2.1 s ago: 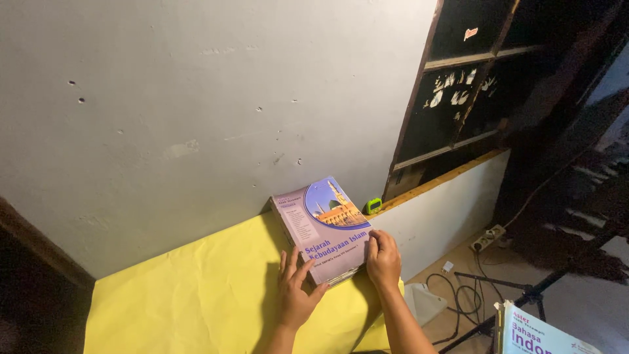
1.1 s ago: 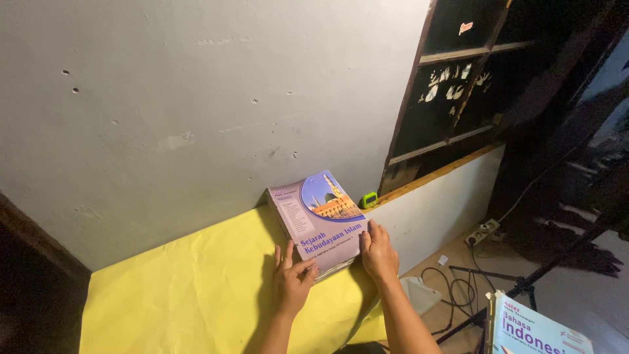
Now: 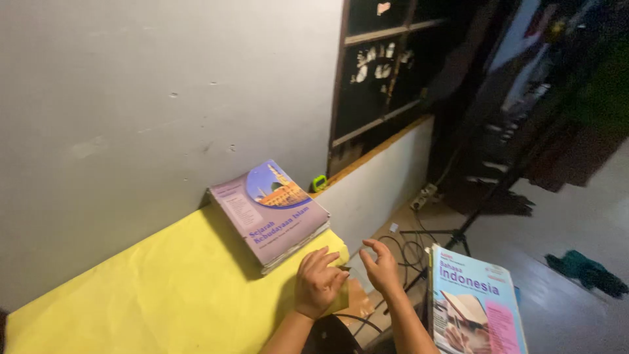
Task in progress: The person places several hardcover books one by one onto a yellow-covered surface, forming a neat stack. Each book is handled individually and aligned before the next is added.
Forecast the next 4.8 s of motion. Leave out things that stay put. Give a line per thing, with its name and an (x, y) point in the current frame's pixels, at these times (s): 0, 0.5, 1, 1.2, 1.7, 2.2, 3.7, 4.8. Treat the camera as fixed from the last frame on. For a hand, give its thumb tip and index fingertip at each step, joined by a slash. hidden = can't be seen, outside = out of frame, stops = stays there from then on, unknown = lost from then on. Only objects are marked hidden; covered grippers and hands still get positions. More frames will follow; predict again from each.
light blue Bahasa Indonesia book: (477, 310) (477, 310) (462, 312) (433, 304) (339, 221) (264, 214) (257, 200) (256, 201)
left hand: (347, 272)/(341, 275) (380, 297)/(381, 287) (402, 313)/(394, 290) (398, 317)/(399, 295) (313, 250)/(318, 235) (260, 236)/(235, 217) (271, 259)/(266, 249) (277, 265)/(264, 241)
right hand: (363, 251)/(363, 242) (430, 289)/(435, 274) (428, 283)/(436, 265) (408, 277)/(411, 256) (381, 256)/(391, 242) (322, 218)/(319, 205) (317, 217)/(311, 204) (321, 210)/(321, 199)

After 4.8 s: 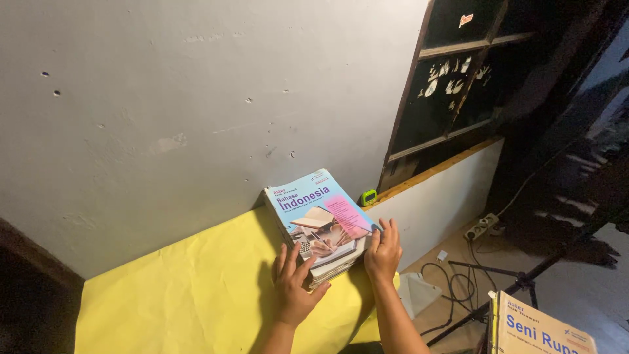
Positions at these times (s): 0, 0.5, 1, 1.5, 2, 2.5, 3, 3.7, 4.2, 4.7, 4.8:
left hand: (327, 284)/(316, 256) (315, 273)/(317, 264) (316, 273)/(306, 252) (318, 274)/(306, 252) (318, 275)/(307, 252) (316, 273)/(307, 253) (313, 271)/(306, 255) stops
right hand: (378, 232)/(379, 220) (371, 235)/(367, 227) stops

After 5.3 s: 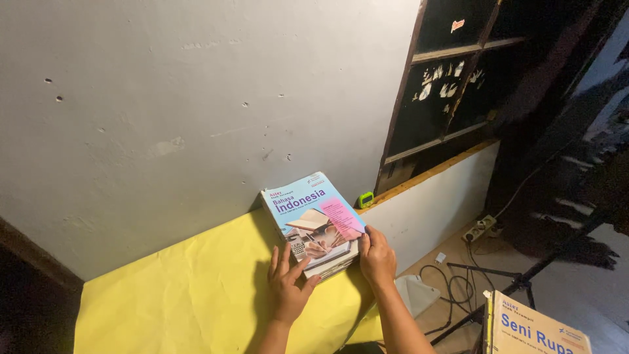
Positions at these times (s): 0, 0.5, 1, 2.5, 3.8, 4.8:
tan Seni Rupa book: (538, 335) (538, 335) (538, 335) (538, 335) (400, 253) (317, 222)
left hand: (317, 277)/(310, 257) (316, 277)/(311, 260) (310, 274)/(303, 257) (442, 343)/(440, 326) (370, 275)/(374, 263) (321, 274)/(300, 247)
right hand: (364, 235)/(366, 227) (364, 235)/(368, 224) (375, 245)/(377, 234) (492, 345)/(504, 330) (437, 298)/(448, 284) (365, 239)/(364, 229)

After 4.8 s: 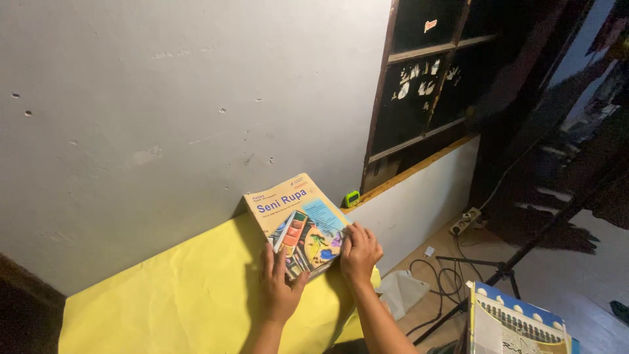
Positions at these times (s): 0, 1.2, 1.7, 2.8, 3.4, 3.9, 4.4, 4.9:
left hand: (305, 274)/(284, 249) (306, 273)/(282, 245) (297, 270)/(283, 248) (290, 267)/(280, 246) (290, 269)/(281, 248) (290, 268)/(281, 248) (316, 285)/(301, 254) (308, 282)/(300, 255)
right hand: (347, 237)/(347, 227) (346, 234)/(349, 225) (344, 234)/(351, 223) (345, 234)/(350, 223) (344, 234)/(351, 223) (344, 235)/(350, 223) (364, 234)/(362, 225) (357, 237)/(355, 229)

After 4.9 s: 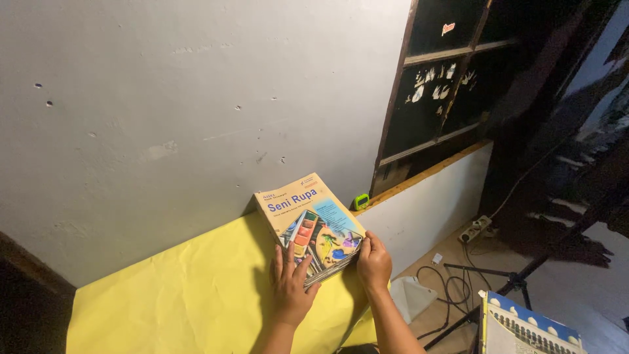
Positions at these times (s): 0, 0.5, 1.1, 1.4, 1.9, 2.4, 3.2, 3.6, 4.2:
left hand: (317, 284)/(310, 256) (325, 283)/(311, 257) (309, 244)/(287, 221) (304, 248)/(279, 222) (300, 251)/(277, 223) (299, 252)/(277, 223) (307, 251)/(290, 228) (363, 262)/(354, 236) (441, 305)/(441, 282)
right hand: (368, 240)/(366, 232) (368, 240)/(366, 232) (324, 230)/(334, 215) (322, 229)/(332, 219) (321, 228)/(332, 217) (320, 229)/(331, 217) (339, 235)/(340, 223) (370, 249)/(374, 236) (447, 289)/(451, 275)

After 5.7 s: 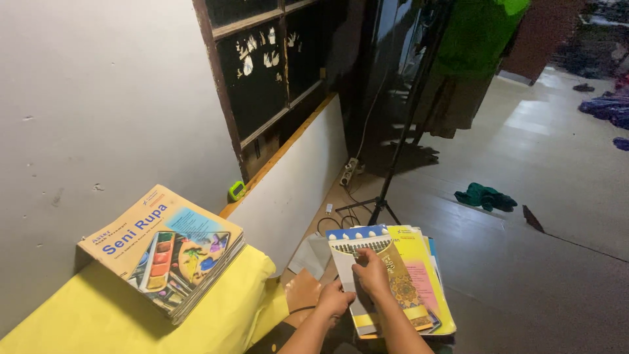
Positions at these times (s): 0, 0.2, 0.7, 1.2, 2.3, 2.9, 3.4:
grey, gold and blue book with Arabic title: (378, 278) (367, 277) (305, 253) (195, 260) (102, 270) (86, 266) (89, 263)
left hand: (352, 296)/(356, 286) (337, 293)/(344, 275) (289, 272)/(281, 254) (212, 267)/(204, 252) (189, 295)/(157, 278) stops
right hand: (355, 266)/(357, 251) (345, 263)/(346, 252) (340, 251)/(344, 240) (282, 242)/(279, 234) (213, 230)/(209, 230) (215, 232)/(215, 227) (220, 231)/(213, 227)

